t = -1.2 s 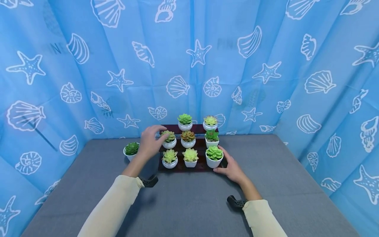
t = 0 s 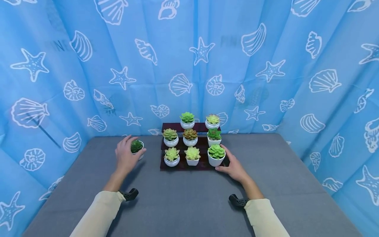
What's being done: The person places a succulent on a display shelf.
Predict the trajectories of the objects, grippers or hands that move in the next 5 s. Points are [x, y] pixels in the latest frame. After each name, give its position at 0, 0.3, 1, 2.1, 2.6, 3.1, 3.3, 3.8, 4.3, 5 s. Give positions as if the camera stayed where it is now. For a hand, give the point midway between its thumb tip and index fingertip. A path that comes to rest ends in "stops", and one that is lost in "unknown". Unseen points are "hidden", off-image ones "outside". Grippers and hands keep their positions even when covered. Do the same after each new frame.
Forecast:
dark green succulent in round white pot: [137, 149] [135, 149] [135, 149] [146, 132] [153, 123] [158, 121] [160, 120] [165, 119] [169, 119] [169, 119]
left hand: [145, 144] [140, 144] [137, 146] [149, 128] [156, 120] [160, 119] [162, 120] [165, 118] [168, 119] [163, 128]

